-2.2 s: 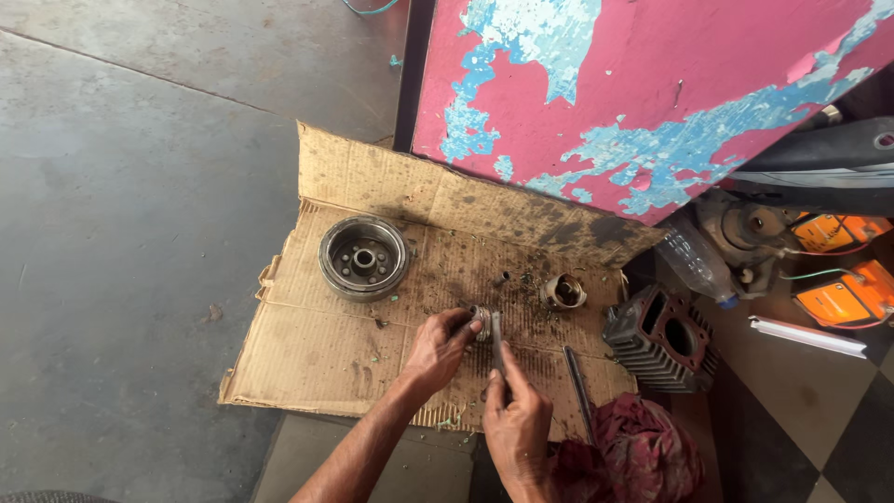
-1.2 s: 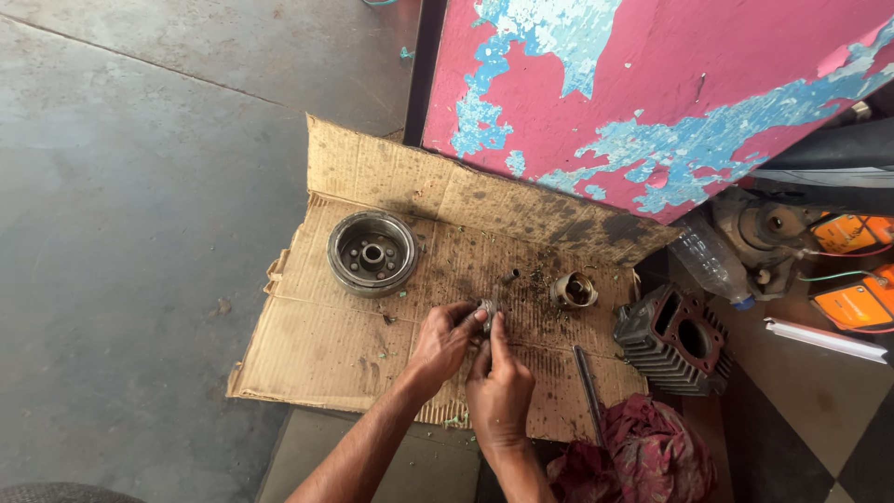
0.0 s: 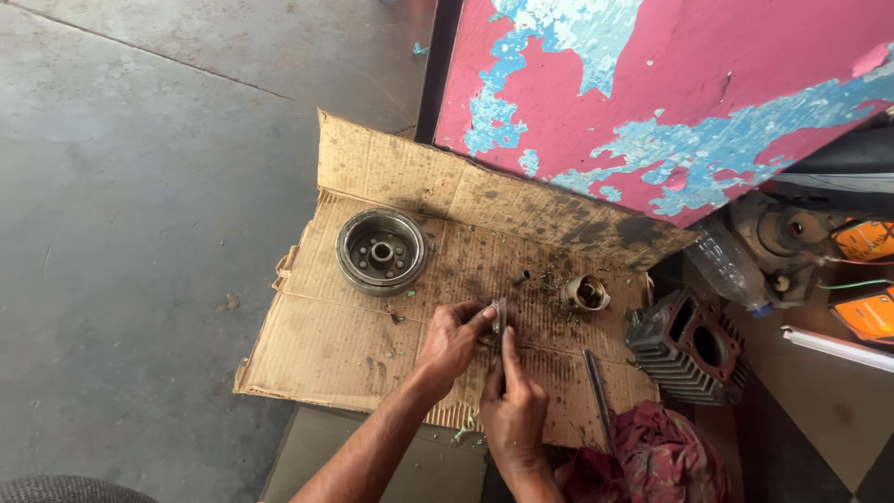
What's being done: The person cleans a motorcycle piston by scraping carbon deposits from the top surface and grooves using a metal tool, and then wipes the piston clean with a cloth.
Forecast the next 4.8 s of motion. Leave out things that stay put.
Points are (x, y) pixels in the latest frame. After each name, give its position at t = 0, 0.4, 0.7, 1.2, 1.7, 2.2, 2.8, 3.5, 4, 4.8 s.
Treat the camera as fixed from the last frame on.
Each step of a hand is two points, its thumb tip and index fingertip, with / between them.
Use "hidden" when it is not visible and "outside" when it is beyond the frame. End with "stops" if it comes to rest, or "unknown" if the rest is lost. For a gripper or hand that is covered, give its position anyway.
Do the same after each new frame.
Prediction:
flat metal scraper blade: (500, 335) (510, 370) (520, 372) (513, 365) (498, 353) (498, 349) (504, 363) (505, 356) (505, 345) (529, 385)
left hand: (490, 311)/(486, 310) (486, 311)/(492, 312) (487, 313)/(488, 312) (488, 316)/(491, 328) (484, 316)/(488, 323) stops
right hand: (495, 364)/(511, 329) (504, 391)/(523, 356) (516, 391)/(528, 360) (513, 393)/(524, 350) (494, 378)/(512, 343) (496, 375)/(514, 337) (499, 396)/(516, 355) (506, 385)/(520, 342) (505, 366)/(514, 329) (532, 402)/(540, 366)

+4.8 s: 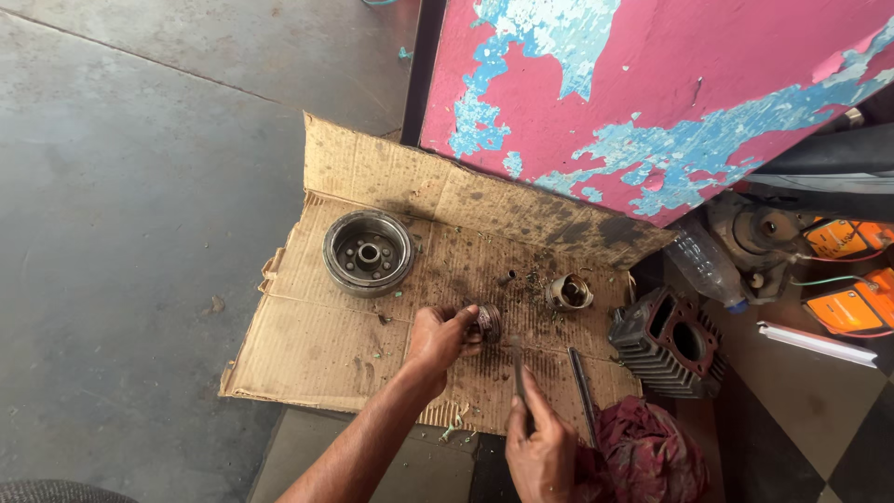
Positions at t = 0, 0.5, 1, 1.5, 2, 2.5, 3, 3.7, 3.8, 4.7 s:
small grooved metal piston: (483, 324) (478, 326) (478, 323) (480, 325) (482, 331) (484, 332) (483, 337) (487, 349) (487, 348) (483, 343)
flat metal scraper blade: (520, 383) (499, 344) (499, 358) (504, 355) (497, 324) (500, 330) (504, 374) (508, 375) (509, 377) (507, 356)
left hand: (472, 311)/(477, 317) (471, 312)/(475, 320) (471, 310)/(476, 319) (477, 311)/(481, 324) (480, 318)/(482, 330) (481, 323)/(483, 329) (482, 337)/(477, 338) (491, 345)/(480, 344) (490, 344)/(479, 343) (483, 352)/(475, 340)
right hand: (522, 400)/(531, 364) (497, 359)/(503, 328) (501, 382)/(509, 351) (506, 378)/(512, 344) (505, 347)/(504, 322) (504, 345)/(505, 323) (504, 400)/(509, 367) (510, 398)/(514, 366) (509, 395)/(515, 364) (508, 375)/(505, 347)

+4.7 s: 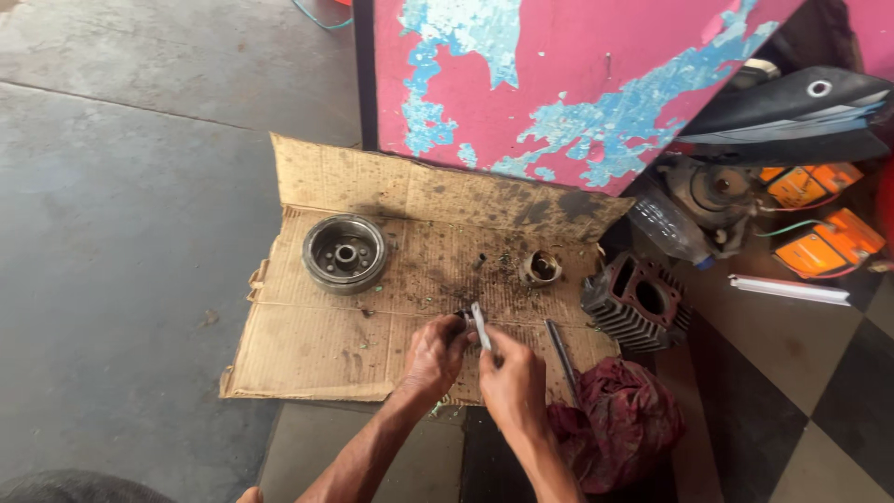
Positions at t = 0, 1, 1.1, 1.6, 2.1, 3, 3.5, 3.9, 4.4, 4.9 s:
flat metal scraper blade: (483, 334) (485, 335) (488, 327) (511, 360) (542, 345) (565, 306) (535, 295) (529, 295) (533, 289) (524, 285)
left hand: (467, 335)/(460, 326) (474, 332)/(465, 326) (472, 334)/(466, 335) (476, 345)/(464, 345) (485, 348)/(470, 349) (479, 339)/(468, 338) (477, 340)/(468, 339) (473, 334)/(469, 336) stops
right hand: (485, 351)/(481, 326) (486, 355)/(492, 328) (489, 344)/(494, 318) (509, 355)/(519, 327) (541, 339)/(537, 336) (519, 316)/(517, 313) (494, 306)/(494, 310) (485, 307)/(486, 306) (491, 298)/(491, 299) (482, 301)/(481, 300)

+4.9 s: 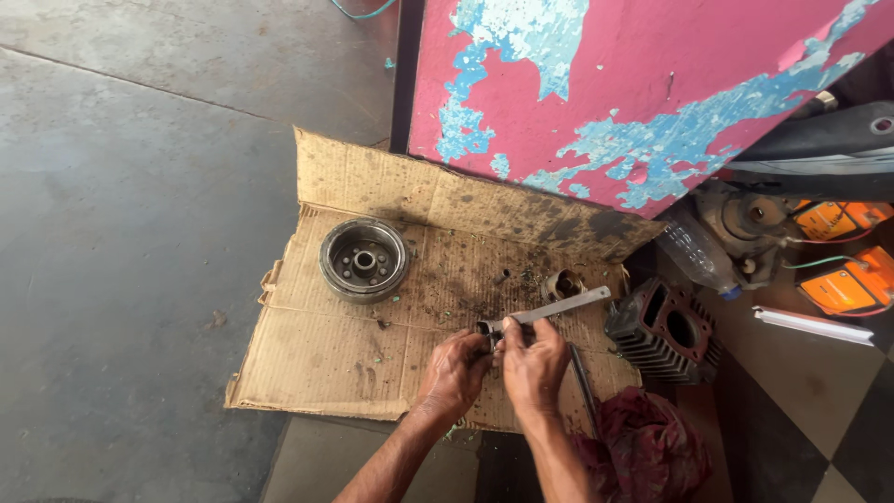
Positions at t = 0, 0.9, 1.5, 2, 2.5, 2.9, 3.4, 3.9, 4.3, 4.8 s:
flat metal scraper blade: (552, 309) (557, 314) (564, 308) (536, 308) (513, 323) (542, 303) (566, 316) (562, 325) stops
right hand: (506, 322)/(505, 321) (508, 322)/(507, 321) (515, 321)/(513, 319) (504, 325)/(497, 318) (502, 325)/(493, 323) (509, 325)/(502, 319) (525, 331)/(524, 325) (516, 335)/(516, 334) stops

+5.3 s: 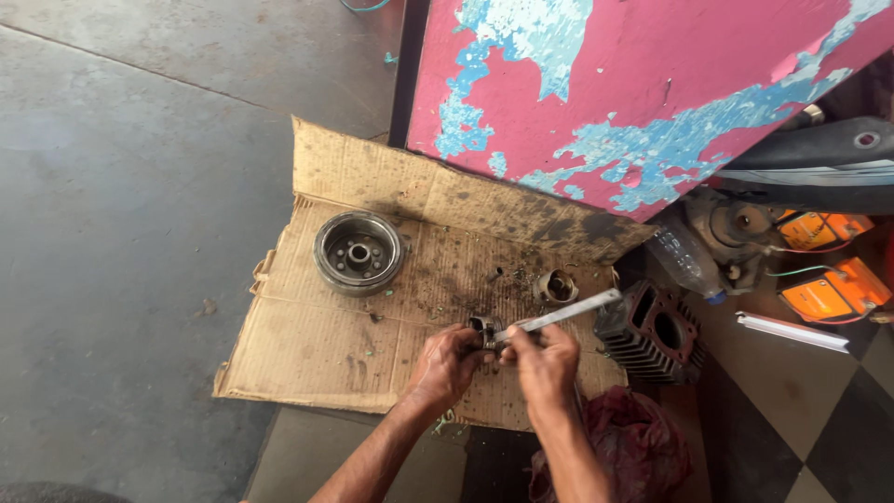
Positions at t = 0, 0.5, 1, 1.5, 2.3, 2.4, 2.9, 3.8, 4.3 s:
flat metal scraper blade: (557, 316) (541, 311) (550, 320) (575, 324) (562, 325) (571, 327) (530, 296) stops
right hand: (511, 329)/(511, 325) (509, 331)/(514, 345) (507, 332)/(511, 333) (529, 329)/(526, 333) (514, 331)/(513, 331) (524, 330)/(518, 328) (501, 324)/(502, 322) (502, 330)/(500, 329) (503, 339)/(500, 336)

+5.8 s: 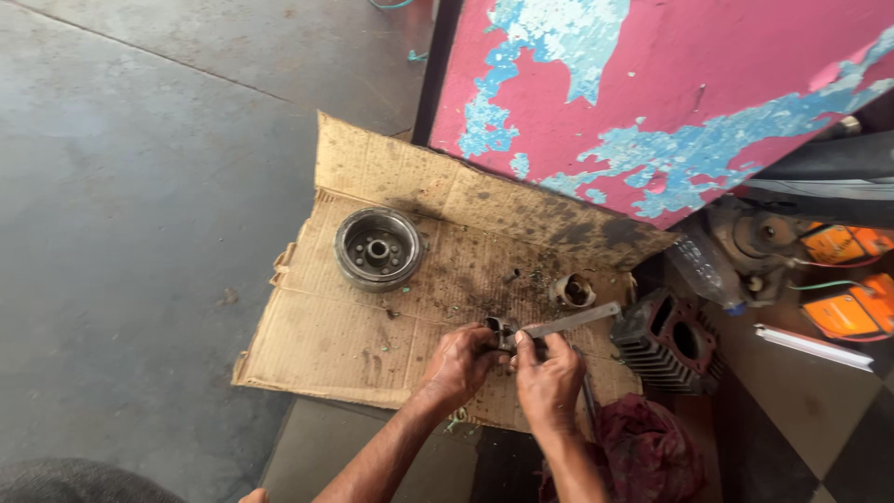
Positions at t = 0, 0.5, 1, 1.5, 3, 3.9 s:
small grooved metal piston: (500, 334) (495, 335) (494, 332) (498, 334) (443, 334) (464, 328)
flat metal scraper blade: (566, 323) (564, 321) (560, 324) (574, 342) (508, 357) (554, 302)
left hand: (500, 353)/(491, 336) (501, 355)/(489, 354) (498, 356)/(488, 346) (497, 356)/(486, 348) (457, 357)/(447, 316) (469, 353)/(465, 300)
right hand: (520, 338)/(523, 340) (519, 328)/(520, 323) (517, 332)/(514, 327) (521, 346)/(521, 340) (498, 354)/(497, 357) (519, 320)/(512, 316)

